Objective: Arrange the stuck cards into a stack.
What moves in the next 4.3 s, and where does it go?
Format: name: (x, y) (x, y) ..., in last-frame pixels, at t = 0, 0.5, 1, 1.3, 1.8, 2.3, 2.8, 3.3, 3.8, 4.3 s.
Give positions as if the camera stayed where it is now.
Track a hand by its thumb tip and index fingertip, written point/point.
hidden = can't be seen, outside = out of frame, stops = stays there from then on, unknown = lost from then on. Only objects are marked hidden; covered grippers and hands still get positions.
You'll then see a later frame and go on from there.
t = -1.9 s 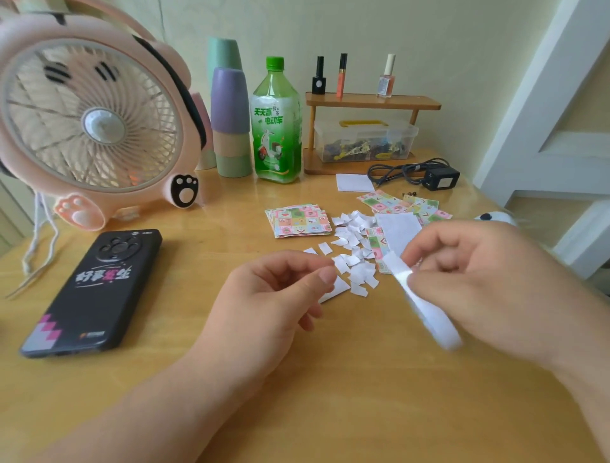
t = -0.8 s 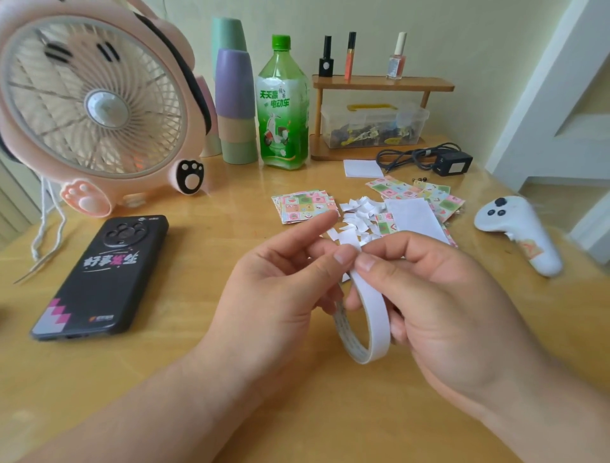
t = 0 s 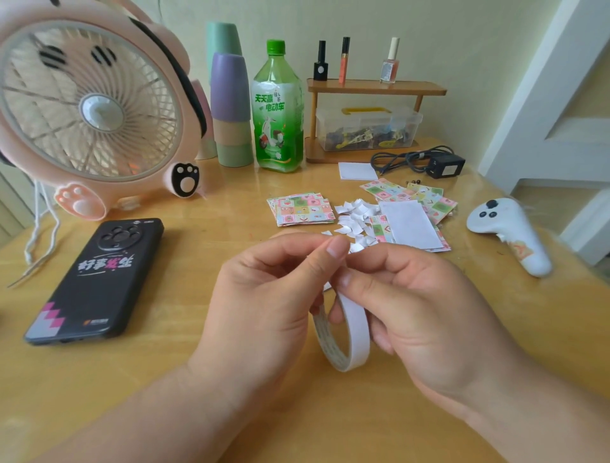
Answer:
white double-sided tape roll: (341, 323) (344, 329) (353, 342) (417, 329) (481, 316) hidden hidden hidden hidden hidden
small piece of double-sided tape: hidden hidden hidden hidden (315, 245) (351, 254) (383, 241) (382, 244) (378, 249) (374, 258)
left hand: (354, 253)/(353, 257) (360, 256)/(350, 251) (345, 255)/(347, 263) (314, 240)/(311, 243) (328, 253)/(327, 252) (354, 292)/(361, 256) (350, 329)/(394, 248) (350, 328)/(391, 248) (347, 326)/(390, 248) (349, 320)/(384, 258)
right hand: (339, 272)/(334, 287) (330, 271)/(339, 296) (330, 275)/(339, 307) (326, 300)/(339, 321) (425, 286)/(425, 231) (363, 271)/(370, 271) (367, 251)/(369, 273) (375, 255)/(371, 271) (387, 259)/(370, 269) (371, 265)/(375, 282)

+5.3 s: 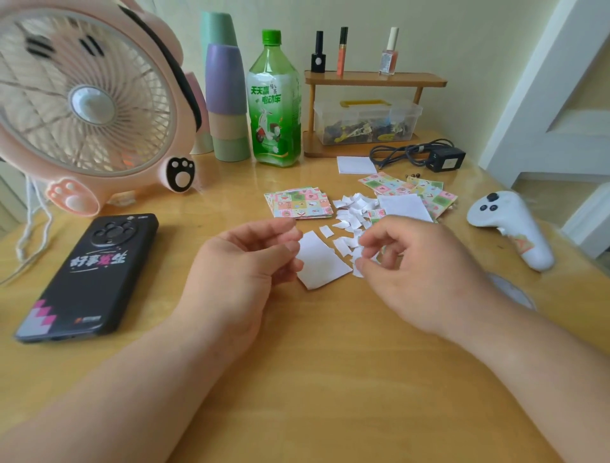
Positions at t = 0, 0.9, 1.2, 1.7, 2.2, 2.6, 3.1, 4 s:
blue patterned card with white back: (319, 261) (319, 261) (297, 249) (295, 255) (305, 282) (329, 278) (374, 306) (398, 301)
left hand: (296, 246)/(295, 226) (258, 236)/(251, 194) (257, 242)/(263, 207) (259, 239)/(263, 205) (304, 276)/(309, 234) (325, 271)/(296, 215) (338, 268)/(309, 222) (350, 286)/(356, 247)
right hand: (359, 259)/(361, 249) (285, 279)/(328, 284) (323, 271)/(326, 279) (323, 277)/(335, 290) (357, 252)/(349, 255) (363, 231)/(330, 259) (350, 261)/(365, 288) (367, 275)/(351, 269)

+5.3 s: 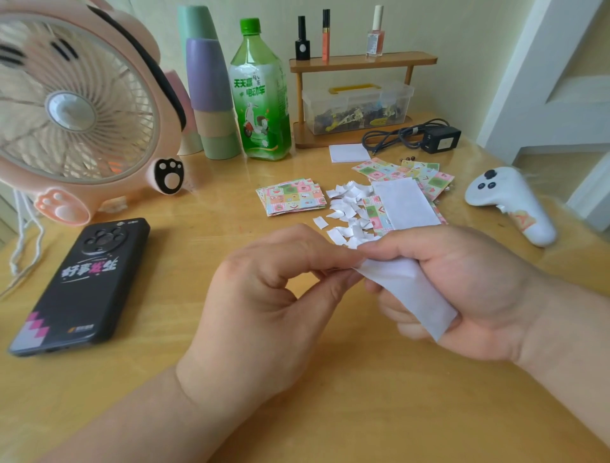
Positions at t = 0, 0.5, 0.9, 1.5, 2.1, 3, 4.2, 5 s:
blue patterned card with white back: (410, 291) (405, 276) (382, 258) (389, 269) (399, 271) (387, 249) (371, 233) (362, 286)
left hand: (356, 269)/(364, 257) (363, 267)/(365, 282) (343, 252)/(343, 272) (372, 292)/(312, 180) (327, 278)/(288, 204) (341, 288)/(339, 240) (338, 285)/(322, 251) (318, 272)/(314, 247)
right hand: (361, 247)/(380, 273) (365, 273)/(353, 291) unknown

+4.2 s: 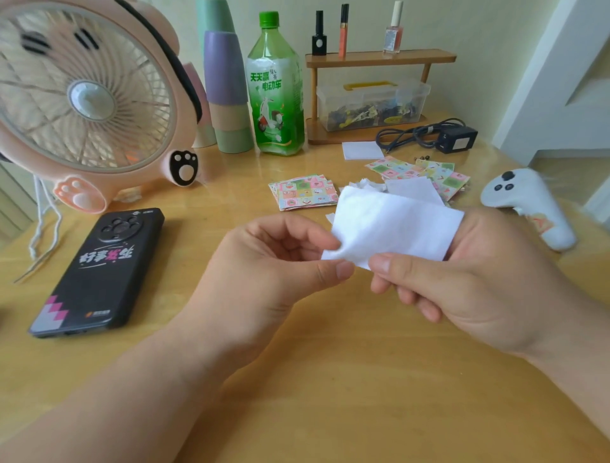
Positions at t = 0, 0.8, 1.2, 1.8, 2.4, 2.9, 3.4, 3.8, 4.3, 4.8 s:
white double-sided tape roll: hidden hidden hidden (506, 292) (394, 272) (373, 268) (391, 274) (391, 287) (381, 298) hidden
blue patterned card with white back: (393, 229) (379, 282) (371, 330) (376, 341) stops
left hand: (354, 281)/(339, 246) (333, 267)/(330, 242) (333, 285)/(340, 268) (310, 194)/(322, 260) (372, 273)/(372, 226) (364, 253)/(371, 242) (366, 244)/(360, 197) (373, 220)/(375, 231) (366, 225)/(366, 227) (355, 230)/(354, 241)
right hand: (371, 260)/(378, 276) (383, 333)/(400, 317) (395, 304)/(423, 322) (430, 277)/(459, 260) (385, 255)/(377, 236) (373, 285)/(335, 238) (375, 231)/(364, 243) (366, 238)/(361, 255) (343, 244)/(347, 258) (345, 256)/(357, 279)

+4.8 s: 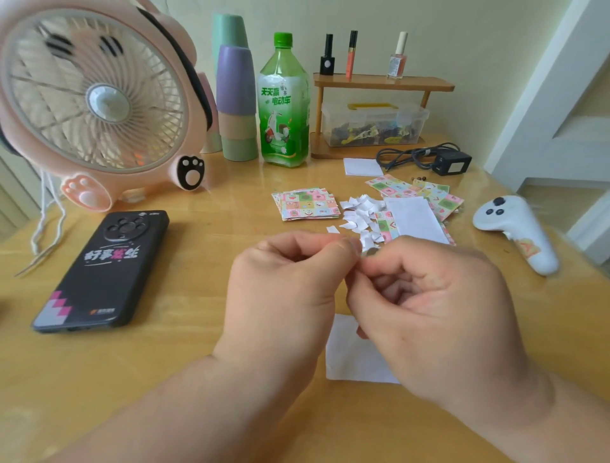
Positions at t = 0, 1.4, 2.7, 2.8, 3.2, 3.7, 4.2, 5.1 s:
small piece of double-sided tape: hidden (359, 261) (393, 247) (393, 249) (394, 249) (397, 250) (392, 253) hidden
left hand: (360, 245)/(360, 255) (373, 286)/(375, 266) (353, 294)/(403, 249) (354, 295)/(407, 251) (367, 289)/(406, 250) (355, 300)/(408, 262) (346, 300)/(398, 266) (308, 263)/(317, 234)
right hand: (350, 268)/(361, 291) (415, 248)/(431, 252) (398, 254)/(398, 261) (400, 255)/(395, 263) (393, 261)/(397, 267) (402, 259)/(403, 270) (410, 265)/(415, 269) (367, 310)/(378, 285)

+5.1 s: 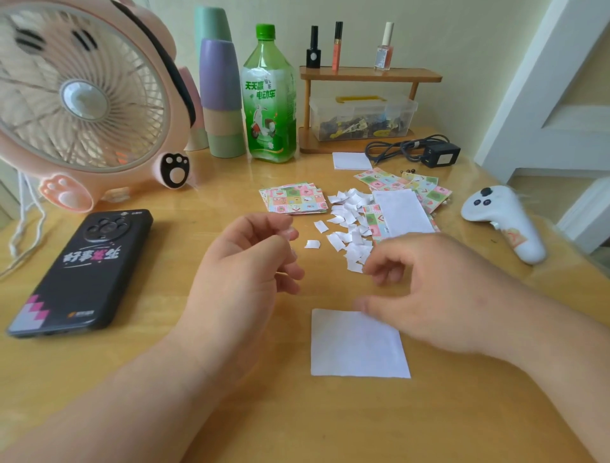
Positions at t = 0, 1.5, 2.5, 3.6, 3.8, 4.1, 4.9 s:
blue patterned card with white back: (358, 344) (350, 245) (373, 255) (391, 260) (393, 244) stops
small piece of double-sided tape: hidden hidden hidden hidden (324, 210) (345, 231) (350, 245)
left hand: (290, 259)/(300, 229) (322, 274)/(304, 229) (344, 281)/(320, 236) (350, 287)/(342, 225) (332, 277)/(330, 205) (351, 275)/(346, 221) (345, 268)/(357, 240)
right hand: (352, 304)/(364, 278) (369, 259)/(365, 270) (358, 258)/(353, 265) (368, 288)/(365, 296) (373, 260)/(366, 281) (371, 256)/(368, 281) (369, 260)/(366, 287)

